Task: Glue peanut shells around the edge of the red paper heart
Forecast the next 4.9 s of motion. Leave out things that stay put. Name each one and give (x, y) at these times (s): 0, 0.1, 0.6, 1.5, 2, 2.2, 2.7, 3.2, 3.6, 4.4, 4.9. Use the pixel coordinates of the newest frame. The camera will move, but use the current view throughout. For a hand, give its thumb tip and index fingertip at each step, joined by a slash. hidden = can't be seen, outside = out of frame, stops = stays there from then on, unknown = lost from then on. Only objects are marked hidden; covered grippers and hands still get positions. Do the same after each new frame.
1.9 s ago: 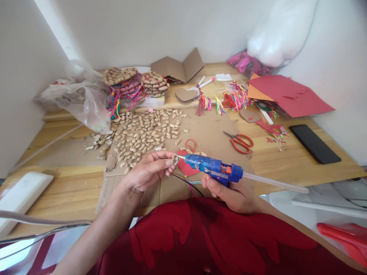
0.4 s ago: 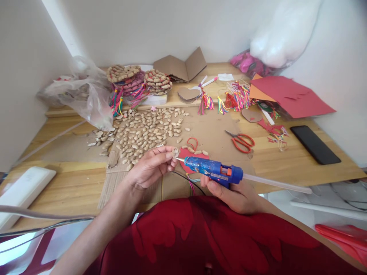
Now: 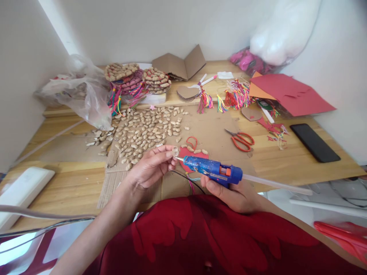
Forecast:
blue hot glue gun: (213, 169) (212, 169) (211, 170) (211, 170) (211, 170) (211, 170) (211, 170) (226, 143) (219, 138) (215, 139) (216, 131)
peanut shell: (175, 152) (176, 152) (177, 152) (176, 152) (176, 152) (176, 152) (174, 150) (167, 145) (178, 155) (188, 149) (188, 148)
red paper heart with tassel: (190, 157) (190, 157) (190, 157) (190, 157) (190, 157) (190, 157) (190, 157) (190, 157) (190, 157) (199, 160) (199, 158)
left hand: (176, 153)/(174, 155) (176, 154)/(174, 155) (177, 153)/(176, 155) (176, 152)/(175, 156) (175, 153)/(173, 156) (175, 153)/(172, 157) (173, 150)/(171, 156) (167, 146)/(163, 149) (181, 155)/(177, 153) (187, 152)/(187, 150) (185, 149)/(186, 150)
right hand: (204, 183)/(204, 189) (204, 182)/(205, 189) (203, 185)/(209, 191) (203, 184)/(209, 190) (203, 182)/(210, 189) (203, 182)/(210, 190) (204, 182)/(206, 188) (215, 154)/(215, 158) (210, 149)/(212, 148) (203, 151)/(207, 153) (208, 142)/(208, 145)

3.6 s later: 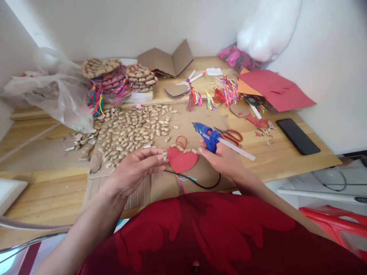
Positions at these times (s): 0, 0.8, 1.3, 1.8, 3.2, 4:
blue hot glue gun: (208, 136) (203, 137) (204, 129) (202, 134) stops
peanut shell: (165, 156) (177, 149) (178, 148) (176, 147) hidden (175, 147)
left hand: (167, 156)/(165, 154) (176, 152)/(176, 150) (174, 149)/(175, 150) (174, 148)/(173, 147) (174, 145)/(171, 151) (172, 145)/(176, 148)
right hand: (199, 148)/(201, 146) (191, 151)/(196, 153) (196, 141)/(196, 144) (193, 146)/(191, 146) stops

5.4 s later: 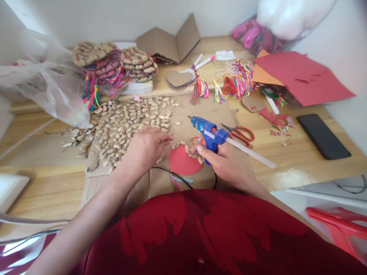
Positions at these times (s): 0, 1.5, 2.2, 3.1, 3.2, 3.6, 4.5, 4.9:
blue hot glue gun: (209, 132) (204, 135) (205, 134) (214, 133) (222, 134) (233, 152) (212, 154) (206, 159)
left hand: (170, 140)/(173, 141) (175, 143)/(177, 147) (177, 143)/(177, 149) (173, 142)/(177, 143) (167, 142)/(172, 141) (142, 160)/(143, 158) (151, 161)/(153, 161) (160, 159)/(163, 154)
right hand: (196, 145)/(196, 149) (193, 147)/(191, 150) (193, 147)/(190, 148) (200, 146)/(199, 144) (206, 148)/(206, 144) (216, 162)/(219, 158) (199, 168)/(200, 162) (194, 174)/(195, 169)

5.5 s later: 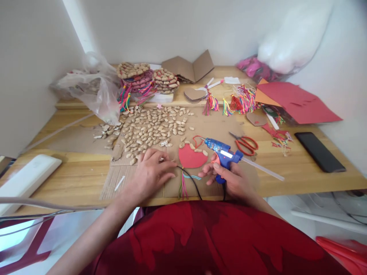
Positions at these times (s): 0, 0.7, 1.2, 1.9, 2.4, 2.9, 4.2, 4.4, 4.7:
blue hot glue gun: (222, 153) (229, 151) (244, 145) (240, 145) (236, 144) stops
left hand: (173, 170)/(175, 168) (185, 165)/(190, 158) (185, 163)/(189, 161) (181, 163)/(178, 166) (134, 147)/(137, 145) unknown
right hand: (212, 163)/(211, 161) (218, 159)/(217, 158) (233, 151)/(230, 151) (225, 153)/(226, 152) (223, 153)/(225, 152) (223, 153)/(225, 151) (220, 154)/(224, 151) stops

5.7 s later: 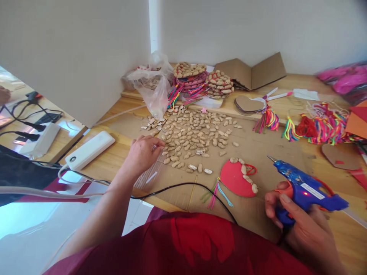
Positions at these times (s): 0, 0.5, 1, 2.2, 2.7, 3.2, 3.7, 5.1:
blue hot glue gun: (306, 190) (306, 189) (307, 188) (304, 187) (308, 187) (306, 187) (307, 187) (307, 175)
peanut shell: hidden hidden hidden hidden hidden hidden (204, 159) (236, 185)

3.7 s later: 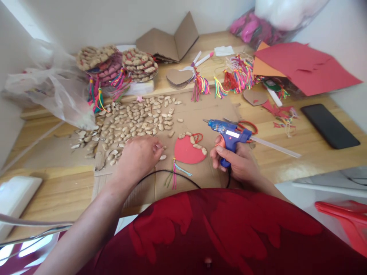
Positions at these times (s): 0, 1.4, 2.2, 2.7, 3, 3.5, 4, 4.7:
blue hot glue gun: (229, 133) (215, 125) (200, 142) (204, 142) (205, 156) (198, 171) (196, 169) (196, 168)
peanut shell: (157, 147) (173, 161) (176, 174) (172, 175) (147, 166) (139, 166) (144, 170) (145, 170)
left hand: (159, 148)/(159, 149) (174, 162)/(173, 167) (177, 179)/(178, 174) (171, 180)/(173, 175) (144, 171)/(152, 168) (137, 169)/(144, 169) (139, 175)/(147, 170) (140, 176)/(148, 171)
right hand: (215, 146)/(218, 144) (191, 153)/(191, 148) (176, 170)/(180, 167) (180, 163)/(184, 166) (193, 174)/(194, 182) (191, 192)/(191, 197) (190, 189)/(203, 207) (190, 190)/(205, 210)

